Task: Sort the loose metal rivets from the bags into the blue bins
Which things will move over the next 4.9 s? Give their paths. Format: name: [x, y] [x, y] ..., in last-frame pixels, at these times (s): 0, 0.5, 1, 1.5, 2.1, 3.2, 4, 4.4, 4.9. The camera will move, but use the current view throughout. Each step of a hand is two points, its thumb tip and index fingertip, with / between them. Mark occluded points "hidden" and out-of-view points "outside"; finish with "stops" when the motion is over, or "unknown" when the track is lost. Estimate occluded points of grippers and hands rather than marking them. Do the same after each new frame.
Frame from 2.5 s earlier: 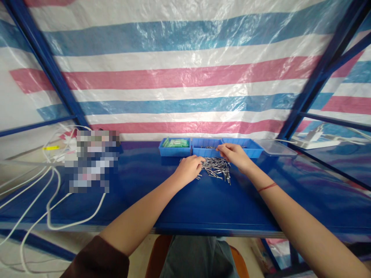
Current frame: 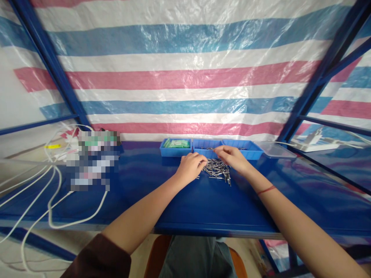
left hand: [206, 162]/[207, 163] [207, 157]/[210, 158] [205, 152]/[204, 151] [205, 153]/[206, 153] [208, 172]/[210, 170] [204, 154]/[206, 155] [210, 174]/[210, 167] [207, 170]/[206, 171] [207, 157]/[207, 158]
right hand: [214, 151]/[214, 154] [208, 156]/[207, 156] [207, 156]/[208, 156] [209, 153]/[210, 152] [235, 145]/[233, 142] [206, 160]/[205, 165] [243, 140]/[242, 142] [226, 148]/[223, 149] [207, 158]/[204, 157]

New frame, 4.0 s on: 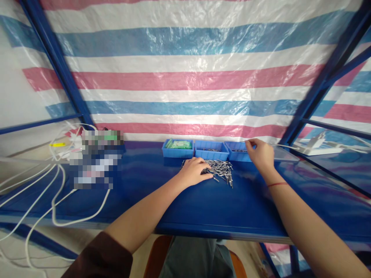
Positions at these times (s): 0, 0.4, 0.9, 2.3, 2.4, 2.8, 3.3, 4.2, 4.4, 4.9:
metal rivet: hidden hidden [210, 156] [228, 146] [240, 143] [234, 149] hidden hidden hidden hidden
metal rivet: hidden hidden hidden hidden hidden hidden [206, 159] [209, 152] [209, 151] [231, 148]
left hand: [212, 175]/[212, 169] [209, 171]/[207, 172] [210, 158]/[209, 159] [210, 160]/[210, 158] [213, 167]/[212, 164] [212, 175]/[211, 175] [206, 155]/[207, 156] [208, 155]/[206, 153] [208, 155]/[207, 152] [214, 176]/[212, 167]
right hand: [245, 142]/[245, 144] [228, 150]/[225, 151] [210, 159]/[206, 158] [229, 143]/[230, 150] [240, 140]/[239, 146] [239, 141]/[236, 147] [208, 162]/[206, 163] [211, 154]/[209, 154] [209, 155]/[212, 160] [235, 143]/[231, 148]

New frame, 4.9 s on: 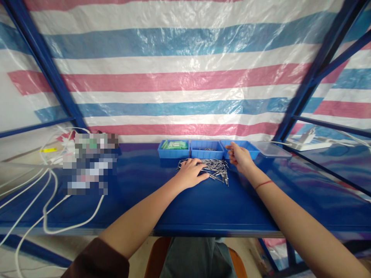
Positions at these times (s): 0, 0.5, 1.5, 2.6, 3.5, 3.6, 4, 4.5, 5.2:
metal rivet: hidden hidden [204, 158] [230, 148] hidden hidden hidden hidden hidden
left hand: [210, 176]/[208, 167] [206, 173]/[207, 169] [206, 161]/[206, 165] [208, 174]/[209, 173] [205, 161]/[207, 162] [204, 160]/[207, 162] [205, 157]/[209, 157] [203, 155]/[203, 156] [210, 172]/[200, 161]
right hand: [230, 142]/[226, 147] [212, 169]/[209, 170] [204, 157]/[203, 158] [232, 143]/[228, 151] [210, 159]/[205, 159] [208, 160]/[204, 159] [208, 155]/[207, 156] [207, 155]/[205, 156] [218, 151]/[220, 155]

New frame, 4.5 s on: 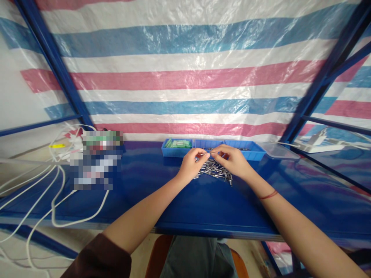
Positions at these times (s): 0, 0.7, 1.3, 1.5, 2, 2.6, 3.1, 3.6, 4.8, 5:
metal rivet: hidden hidden hidden hidden [208, 159] [207, 153] [209, 151] [239, 145] hidden hidden
left hand: [208, 155]/[207, 155] [214, 172]/[204, 161] [214, 174]/[211, 162] [210, 170]/[211, 164] [209, 161]/[210, 163] [206, 151]/[205, 152] [207, 153]/[209, 154] [210, 171]/[211, 170] [209, 159]/[208, 155] [208, 158]/[208, 157]
right hand: [212, 154]/[209, 156] [222, 150]/[224, 155] [213, 168]/[209, 169] [212, 166]/[210, 169] [208, 158]/[209, 159] [209, 155]/[207, 155] [212, 151]/[212, 154] [242, 142]/[244, 141] [207, 160]/[205, 163] [207, 161]/[206, 163]

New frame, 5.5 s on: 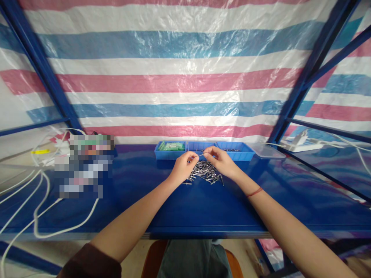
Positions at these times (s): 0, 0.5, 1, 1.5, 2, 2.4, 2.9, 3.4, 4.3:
metal rivet: [201, 154] [232, 145] hidden hidden hidden hidden hidden hidden hidden
left hand: [198, 158]/[198, 158] [199, 168]/[201, 167] [200, 175]/[202, 170] [203, 175]/[201, 171] [198, 170]/[200, 169] [195, 168]/[200, 168] [198, 158]/[199, 158] [198, 155]/[198, 155] [197, 154]/[199, 154]
right hand: [203, 154]/[204, 156] [232, 143]/[233, 143] [209, 164]/[203, 163] [205, 168]/[201, 168] [202, 170]/[199, 167] [206, 167]/[203, 170] [201, 156]/[202, 158] [198, 159]/[197, 163] [202, 154]/[204, 154]

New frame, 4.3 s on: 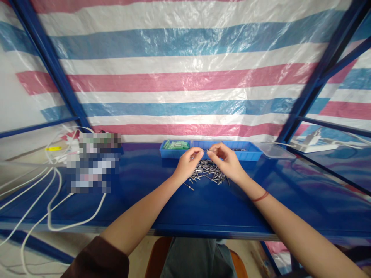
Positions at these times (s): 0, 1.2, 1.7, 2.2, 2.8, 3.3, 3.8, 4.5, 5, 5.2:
metal rivet: hidden hidden [206, 160] [203, 158] [201, 155] [209, 149] hidden hidden hidden hidden
left hand: [203, 153]/[205, 153] [196, 178]/[198, 169] [202, 169]/[201, 166] [201, 155]/[201, 155] [200, 153]/[200, 152] [201, 157]/[202, 156] [212, 181]/[211, 170] [203, 163]/[205, 160] stops
right hand: [208, 153]/[210, 153] [217, 173]/[212, 170] [210, 161]/[209, 164] [204, 160]/[204, 165] [201, 158]/[201, 159] [215, 148]/[214, 154] [221, 156]/[217, 155] [210, 159]/[207, 162] [205, 157]/[205, 157] [203, 158]/[204, 158]

